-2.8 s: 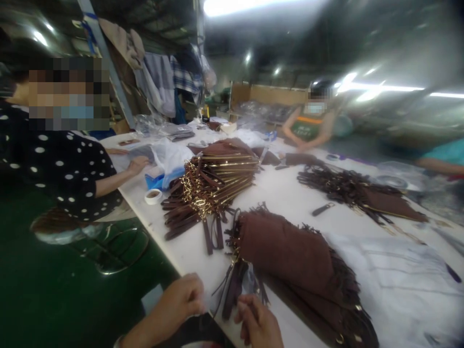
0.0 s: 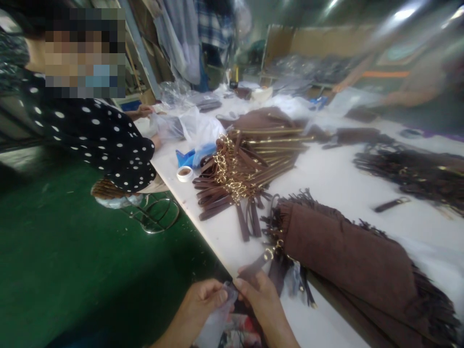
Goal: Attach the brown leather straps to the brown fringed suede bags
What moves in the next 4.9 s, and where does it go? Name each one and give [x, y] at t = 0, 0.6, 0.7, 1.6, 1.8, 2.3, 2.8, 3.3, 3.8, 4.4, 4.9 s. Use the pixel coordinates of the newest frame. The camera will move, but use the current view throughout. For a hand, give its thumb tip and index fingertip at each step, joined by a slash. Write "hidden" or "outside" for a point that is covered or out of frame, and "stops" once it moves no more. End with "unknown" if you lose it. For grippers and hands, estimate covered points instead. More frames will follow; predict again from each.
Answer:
brown leather strap with gold clasp: [250, 273] [248, 273] [248, 275] [258, 277] [259, 276] [269, 273] [270, 274] [271, 275] [265, 280] stops
clear plastic sleeve: [221, 307] [216, 298] [218, 299] [247, 290] [250, 286] [265, 278] [267, 279] [266, 282] [257, 287] [261, 284] [262, 285]
left hand: [227, 292]/[230, 299] [224, 284]/[221, 293] [230, 285]/[228, 292] [259, 263]/[260, 276] [259, 258]/[259, 273] [274, 251]/[272, 265] [274, 248]/[275, 261] [283, 246]/[279, 254] [291, 249]/[283, 253] [285, 248]/[288, 259] [281, 260]/[276, 268]
right hand: [236, 279]/[240, 275] [272, 253]/[270, 261] [271, 255]/[270, 262] [275, 258]/[273, 270] [275, 257]/[272, 270] [284, 259]/[272, 264] [284, 259]/[274, 262] [282, 265]/[269, 268] [283, 268]/[270, 272] [284, 265]/[274, 270] [284, 271]/[272, 273]

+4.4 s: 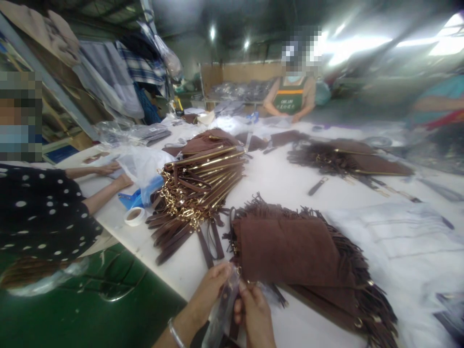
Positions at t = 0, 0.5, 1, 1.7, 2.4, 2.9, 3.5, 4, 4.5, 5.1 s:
brown leather strap with gold clasp: [226, 304] [228, 306] [228, 307] [228, 307] [228, 307] [227, 307] [227, 301] [229, 307] [225, 315] [231, 310]
clear plastic sleeve: [221, 314] [225, 314] [224, 315] [225, 314] [224, 316] [223, 314] [224, 308] [225, 316] [220, 324] [228, 319]
left hand: [233, 265]/[242, 273] [237, 277]/[235, 287] [235, 270]/[239, 282] [233, 267]/[235, 281] [235, 264]/[239, 275] [239, 278]/[238, 282] [235, 269]/[238, 278] [239, 267]/[236, 278] [227, 288]/[230, 290] [239, 283]/[234, 291]
right hand: [242, 280]/[238, 289] [242, 288]/[237, 293] [243, 285]/[238, 290] [243, 288]/[239, 292] [241, 285]/[238, 289] [242, 288]/[239, 290] [242, 280]/[239, 292] [237, 287]/[237, 291] [239, 282]/[240, 298] [245, 282]/[243, 296]

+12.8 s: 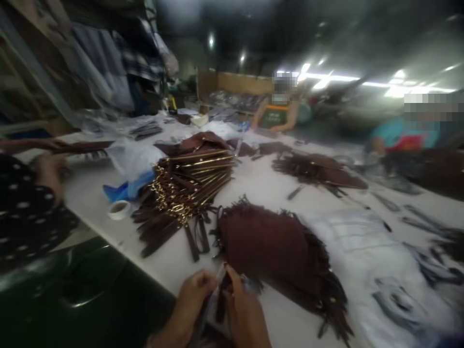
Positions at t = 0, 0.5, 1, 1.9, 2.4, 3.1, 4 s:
brown leather strap with gold clasp: [209, 302] [213, 298] [213, 303] [206, 305] [204, 310] [202, 310] [203, 304]
clear plastic sleeve: [204, 313] [211, 305] [209, 311] [200, 314] [198, 321] [196, 321] [193, 321]
right hand: [225, 291]/[221, 270] [222, 280]/[221, 285] unknown

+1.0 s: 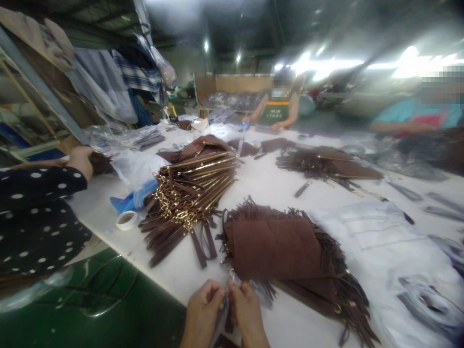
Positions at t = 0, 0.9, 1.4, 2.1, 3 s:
brown leather strap with gold clasp: [223, 311] [216, 313] [215, 319] [213, 319] [213, 313]
clear plastic sleeve: [220, 320] [211, 323] [209, 330] [207, 331] [204, 330]

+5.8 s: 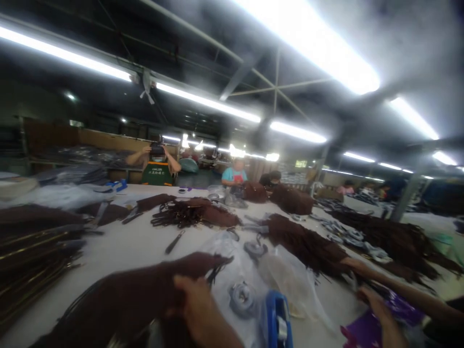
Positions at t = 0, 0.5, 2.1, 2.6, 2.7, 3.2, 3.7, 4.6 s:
right hand: [183, 270]/[176, 276] [211, 252]/[205, 255] outside outside outside outside outside outside

